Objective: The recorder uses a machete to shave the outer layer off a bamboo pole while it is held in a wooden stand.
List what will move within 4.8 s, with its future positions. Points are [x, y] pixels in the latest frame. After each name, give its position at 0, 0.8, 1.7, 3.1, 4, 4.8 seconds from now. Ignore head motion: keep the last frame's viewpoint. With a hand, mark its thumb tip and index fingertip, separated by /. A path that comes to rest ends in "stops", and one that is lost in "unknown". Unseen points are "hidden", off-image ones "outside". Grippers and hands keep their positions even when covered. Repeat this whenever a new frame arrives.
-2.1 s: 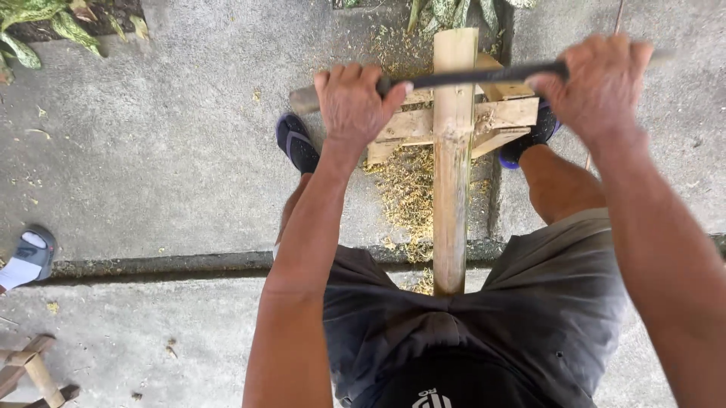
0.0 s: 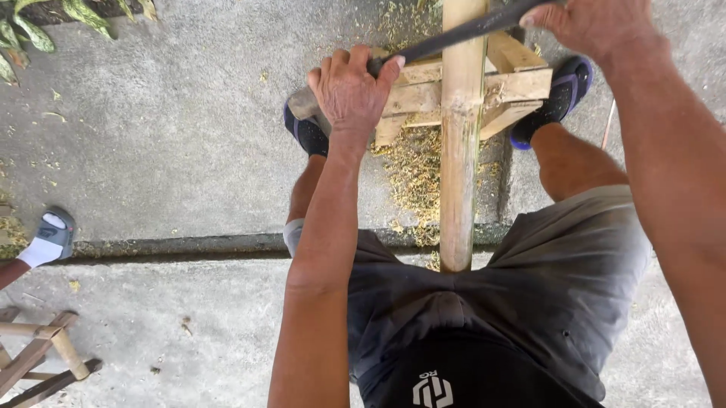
machete with wooden handle: [476, 27] [486, 155] [527, 183] [458, 124] [475, 48] [475, 39]
left hand: [399, 63]/[368, 63] [414, 205]/[405, 190] [493, 288]/[482, 271] [385, 140]/[373, 132] [376, 64]/[371, 65] [380, 66]/[372, 61]

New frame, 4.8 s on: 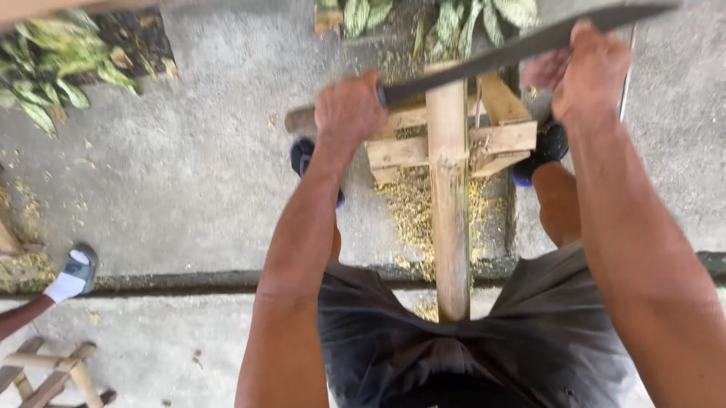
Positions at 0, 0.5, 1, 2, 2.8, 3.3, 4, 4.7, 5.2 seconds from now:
machete with wooden handle: [479, 65] [483, 70] [495, 56] [476, 90] [467, 85] [403, 79] [353, 175] [420, 273] [524, 342]
left hand: [381, 92]/[373, 87] [383, 96]/[374, 87] [382, 102]/[379, 85] [378, 111]/[372, 109] [373, 116]/[370, 111] [357, 136]/[351, 129] [409, 274]/[400, 262] [426, 363]/[417, 341] [463, 407]/[453, 383]
right hand: [586, 18]/[560, 34] [591, 10]/[565, 28] [597, 6]/[566, 19] [577, 51]/[550, 60] [577, 64]/[552, 68] [508, 69]/[513, 58] [446, 121]/[448, 73] [488, 286]/[479, 254] [593, 313]/[567, 295]

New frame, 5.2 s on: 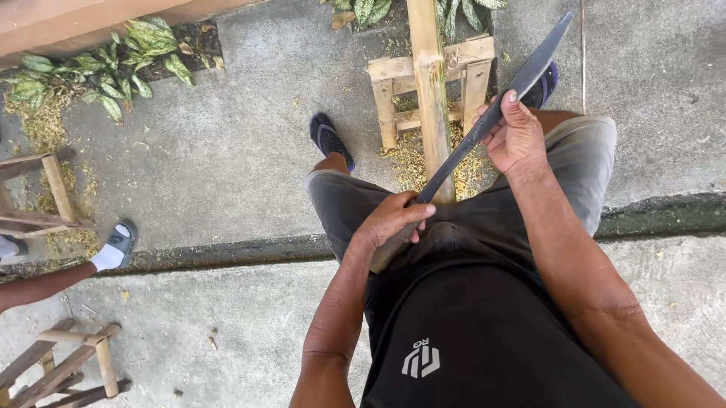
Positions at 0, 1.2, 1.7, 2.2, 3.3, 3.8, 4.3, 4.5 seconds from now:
machete with wooden handle: [471, 138] outside outside outside [427, 48] [428, 51] [426, 42] [426, 53]
left hand: [433, 210]/[427, 210] [375, 17]/[360, 40] [377, 7]/[360, 31] [378, 15]/[359, 40] [388, 56]/[368, 76] stops
right hand: [511, 92]/[497, 101] outside unknown

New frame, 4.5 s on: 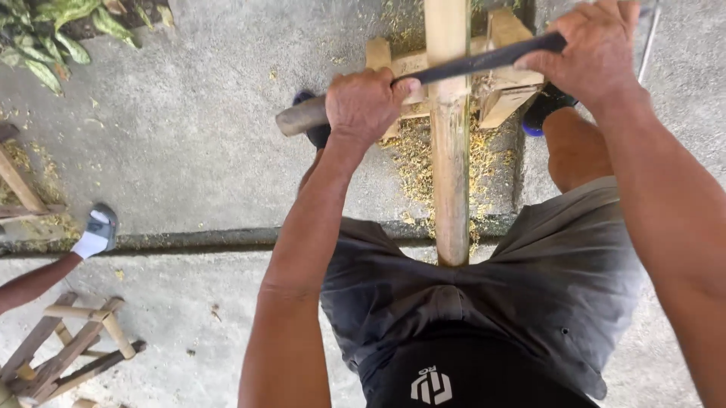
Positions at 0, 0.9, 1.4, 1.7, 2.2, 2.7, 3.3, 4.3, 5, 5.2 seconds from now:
machete with wooden handle: [468, 65] [473, 51] [465, 64] [463, 82] [461, 48] [455, 93] [365, 182] [365, 182] [395, 153] [395, 152]
bamboo pole: [450, 127] [450, 127] [450, 127] [450, 127] [450, 127] [450, 127] [487, 91] [462, 95] [464, 83] [473, 86]
left hand: [420, 83]/[385, 98] [416, 90]/[387, 96] [413, 92]/[385, 103] [411, 111]/[387, 122] [399, 112]/[381, 123] [409, 107]/[385, 117] [388, 250]/[369, 235] [396, 207]/[385, 202] [420, 171]/[407, 168] [424, 173]/[409, 171]
right hand: [534, 73]/[561, 53] [529, 76]/[560, 51] [527, 77]/[555, 52] [513, 71]/[544, 50] [498, 55]/[540, 29] [506, 87]/[535, 58] [479, 189]/[505, 157] [458, 172]/[473, 148] [444, 174]/[469, 142] [447, 174]/[478, 148]

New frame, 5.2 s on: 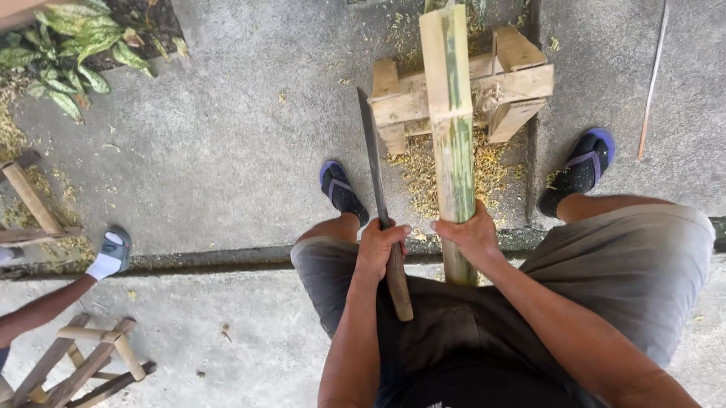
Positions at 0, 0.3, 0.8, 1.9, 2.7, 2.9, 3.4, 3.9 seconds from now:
machete with wooden handle: [381, 204] [382, 218] [376, 241] [329, 321] [345, 312] [350, 300] [368, 283] [411, 140]
bamboo pole: [453, 145] [459, 158] [449, 149] stops
left hand: [409, 225]/[395, 222] [412, 234]/[398, 233] [398, 249]/[393, 245] [357, 344]/[346, 319] [369, 352]/[360, 317] [373, 334]/[365, 302] [374, 328]/[368, 292] [350, 190]/[351, 170]
right hand: [430, 227]/[461, 201] [435, 232]/[460, 204] [558, 251]/[562, 232] [675, 341]/[650, 328] [666, 339]/[642, 330] [657, 335]/[636, 327] [543, 301]/[552, 274] [481, 123]/[498, 106]

